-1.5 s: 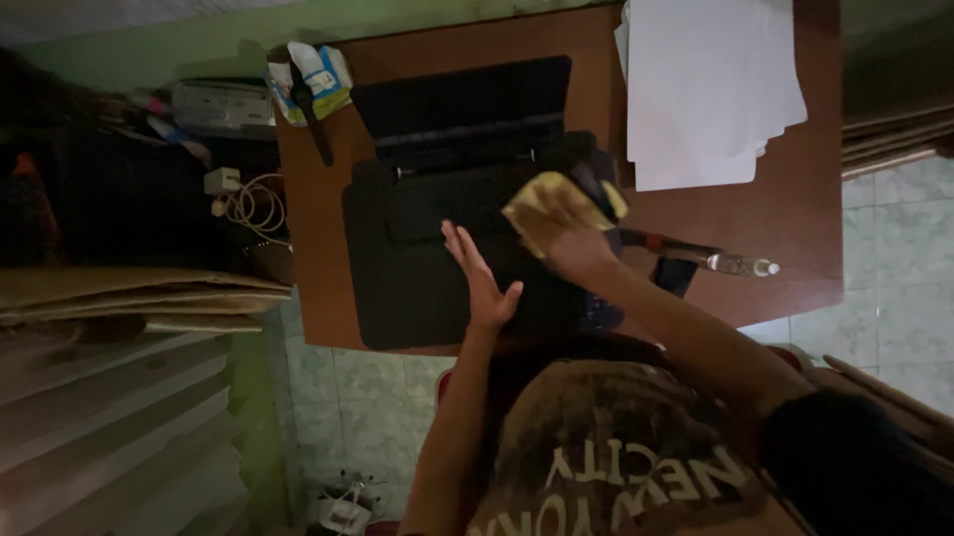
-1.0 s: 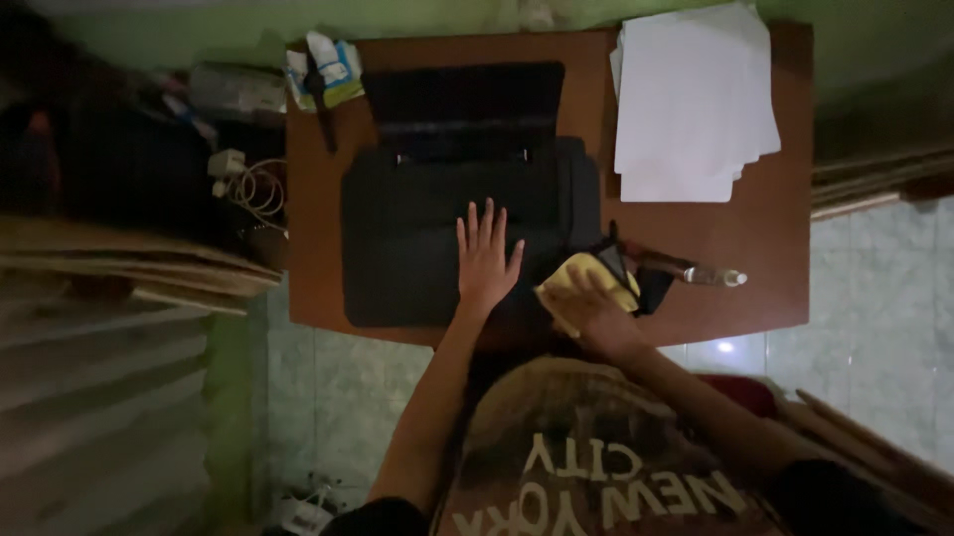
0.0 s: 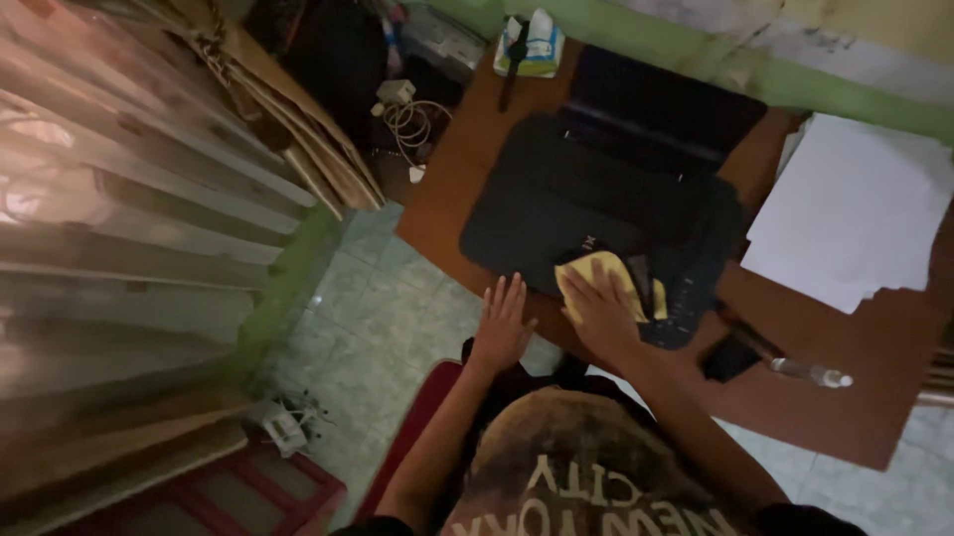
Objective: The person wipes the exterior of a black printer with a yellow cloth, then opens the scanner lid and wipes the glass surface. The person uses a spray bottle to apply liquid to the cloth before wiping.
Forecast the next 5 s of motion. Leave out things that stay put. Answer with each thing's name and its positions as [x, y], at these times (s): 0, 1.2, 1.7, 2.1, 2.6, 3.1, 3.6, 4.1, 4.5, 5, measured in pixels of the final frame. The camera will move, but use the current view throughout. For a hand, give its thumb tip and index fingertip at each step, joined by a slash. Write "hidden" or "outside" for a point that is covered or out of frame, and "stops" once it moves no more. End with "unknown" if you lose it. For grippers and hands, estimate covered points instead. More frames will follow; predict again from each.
yellow cloth with gray backing: [607, 283] [667, 331] [592, 270] [577, 228] [572, 203] [593, 155] [581, 263] [671, 316] [634, 283] [748, 267]
left hand: [534, 322]/[521, 284] [508, 326]/[497, 283] [507, 257]/[501, 234] [500, 242]/[503, 228] [512, 234]/[517, 221] [517, 228]/[521, 214] [512, 230]/[514, 213] [524, 240]/[516, 218] [561, 256]/[560, 225] [597, 244]/[586, 209]
right hand: [566, 311]/[564, 277] [605, 333]/[640, 300] [545, 304]/[548, 260] [542, 264]/[532, 227] [534, 241]/[523, 208] [549, 178]/[554, 142] [536, 299]/[536, 257] [610, 334]/[637, 294] [590, 302]/[597, 261] [698, 248]/[730, 228]

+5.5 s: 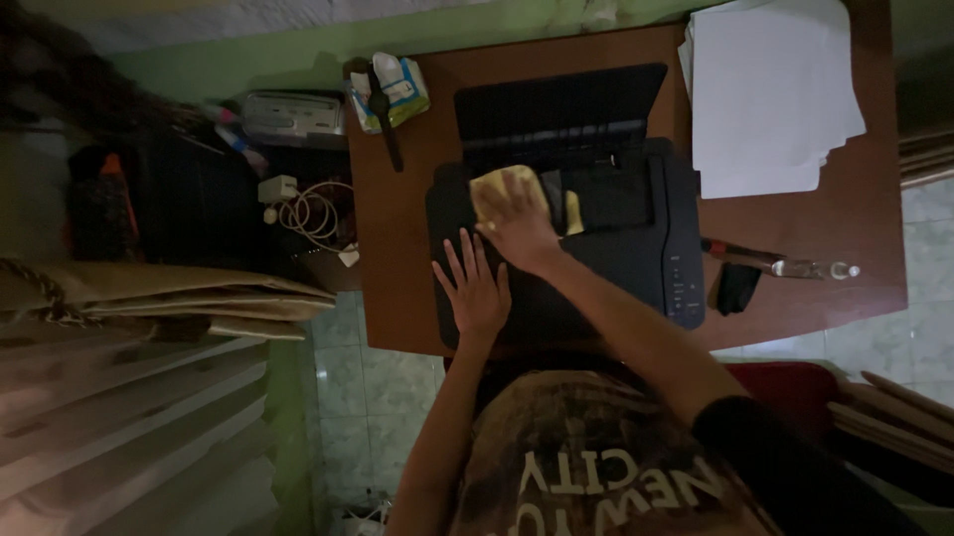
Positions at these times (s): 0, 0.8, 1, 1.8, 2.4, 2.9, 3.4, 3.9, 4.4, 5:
yellow cloth with gray backing: [520, 199] [637, 205] [594, 207] [526, 219] [526, 219] [644, 223] [656, 193] [622, 181] [606, 186] [521, 180]
left hand: [502, 263]/[474, 235] [498, 265]/[470, 237] [497, 263]/[464, 237] [497, 266]/[461, 234] [502, 266]/[464, 234] [501, 268]/[467, 234] [504, 268]/[472, 235] [509, 259]/[486, 228] [513, 245]/[479, 207] [507, 245]/[469, 207]
right hand: [482, 226]/[481, 187] [587, 213]/[599, 176] [546, 227]/[551, 187] [492, 254]/[481, 225] [487, 249]/[488, 231] [600, 232]/[606, 219] [602, 191]/[620, 161] [581, 198]/[579, 166] [563, 209]/[561, 176] [488, 213]/[477, 185]

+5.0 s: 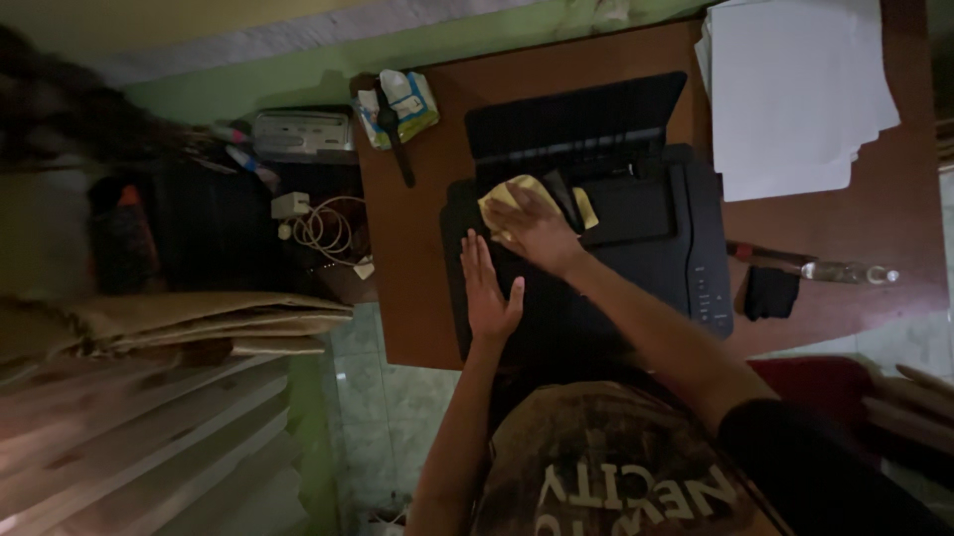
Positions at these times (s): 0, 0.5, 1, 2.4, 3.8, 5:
yellow cloth with gray backing: [534, 205] [594, 296] [668, 361] [655, 381] [692, 349] [579, 395]
printer scanner lid: [566, 270] [566, 270] [566, 270] [590, 260] [585, 141] [554, 196]
left hand: [520, 274]/[480, 237] [517, 284]/[480, 247] [523, 361]/[521, 342] [520, 327]/[536, 312] [533, 118]/[477, 74] [563, 399]/[539, 344]
right hand: [500, 239]/[488, 211] [565, 328]/[546, 309] [700, 368]/[695, 376] [708, 368]/[685, 380] [752, 314]/[731, 338] [600, 358]/[602, 381]

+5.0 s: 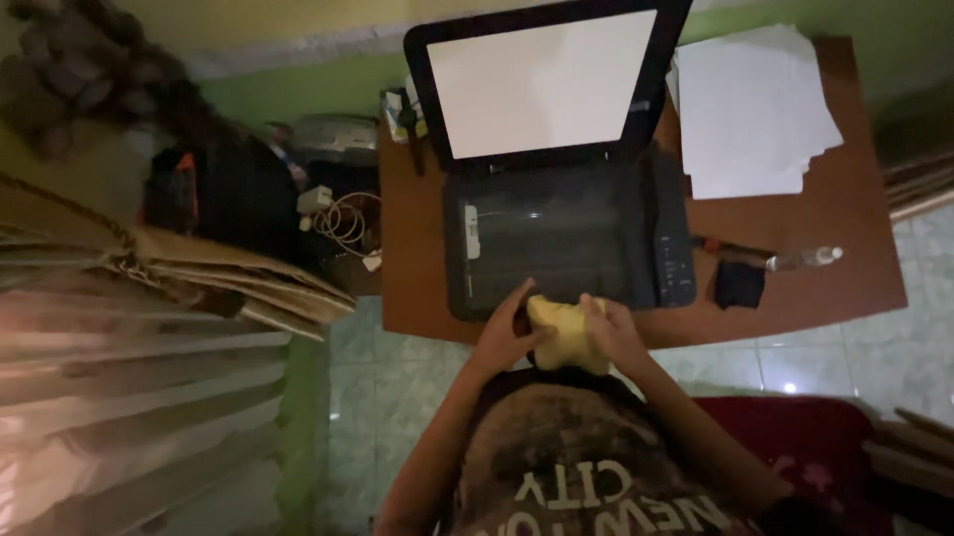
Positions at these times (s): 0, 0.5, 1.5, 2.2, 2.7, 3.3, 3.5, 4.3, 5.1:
yellow cloth with gray backing: [565, 333] [544, 357] [648, 351] [628, 360] [555, 358] [508, 357] [496, 356] [519, 357] [681, 352]
small clear spray bottle: [803, 259] [803, 259] [803, 259] [810, 283] [670, 289] [633, 315] [616, 320] [703, 290] [788, 324]
left hand: [549, 331]/[529, 283] [545, 374]/[538, 355] [682, 366]/[674, 344] [645, 375]/[638, 356] [561, 370]/[556, 355] [501, 366]/[498, 356] [487, 368]/[487, 355] [513, 366]/[511, 357] [704, 367]/[693, 348]
right hand: [586, 301]/[587, 325] [574, 336]/[566, 337] [792, 278]/[838, 278] [791, 286]/[828, 256] [654, 292]/[677, 259] [617, 324]/[634, 289] [602, 329]/[613, 293] [683, 290]/[716, 262] [773, 316]/[788, 313]

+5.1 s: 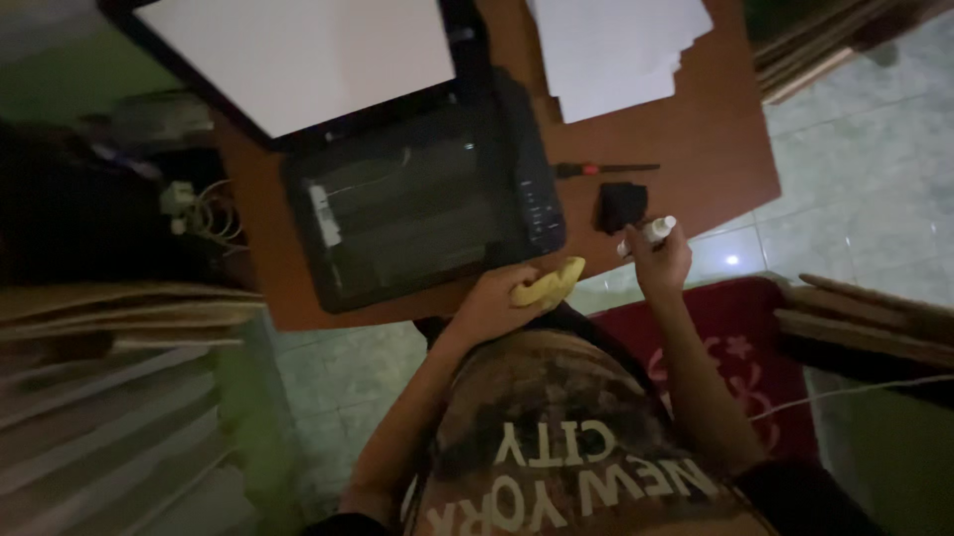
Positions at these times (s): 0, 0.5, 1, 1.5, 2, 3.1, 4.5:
yellow cloth with gray backing: [549, 286] [627, 252] [585, 222] [595, 217] [598, 216] [575, 227] [575, 227]
small clear spray bottle: [648, 235] [685, 211] [674, 197] [674, 190] [668, 195] stops
black cloth: [620, 205] [620, 205] [620, 205] [620, 205] [620, 205] [640, 251] [411, 298]
left hand: [546, 304]/[536, 286] [625, 256]/[628, 238] [585, 218]/[592, 207] [604, 220]/[612, 184] [635, 235]/[638, 213] [503, 294]/[499, 274] [369, 308]/[369, 298]
right hand: [629, 232]/[644, 225] [679, 203]/[695, 196] [670, 187]/[687, 180] [669, 180]/[688, 173] [653, 243]/[665, 235] [638, 253]/[653, 235] [411, 314]/[411, 299]

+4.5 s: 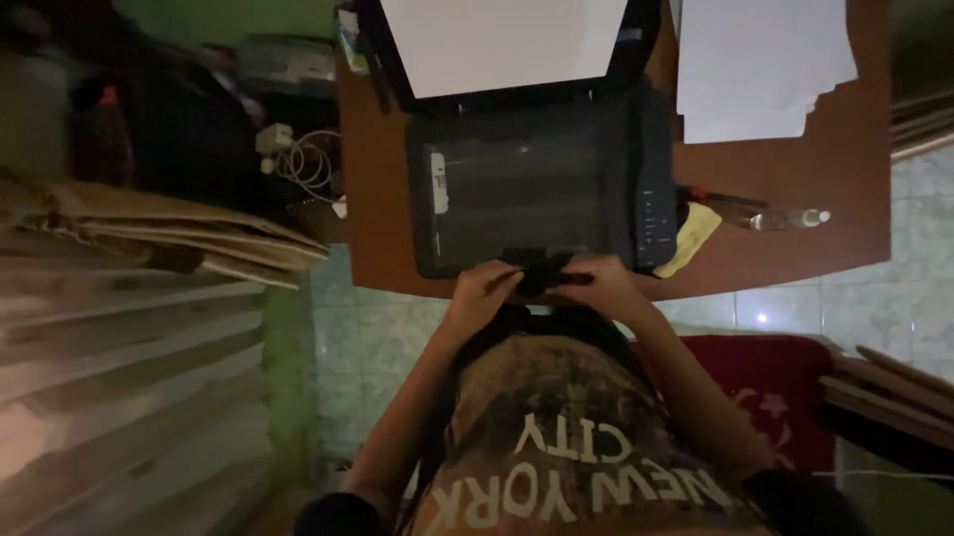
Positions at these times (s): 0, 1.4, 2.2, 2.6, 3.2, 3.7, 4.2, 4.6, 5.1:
black cloth: [546, 274] [522, 269] [532, 233] [553, 182] [504, 194] [574, 156] [478, 137] [579, 125] [587, 195]
left hand: [519, 274]/[518, 264] [504, 258]/[497, 251] [468, 232]/[461, 214] [467, 234]/[462, 213] stops
right hand: [553, 288]/[553, 275] [554, 243]/[558, 234] [516, 276]/[511, 239] [543, 214]/[550, 175] [487, 246]/[478, 206] [555, 194]/[565, 154] [457, 182]/[452, 145] [553, 150]/[564, 113] [564, 224]/[592, 183]

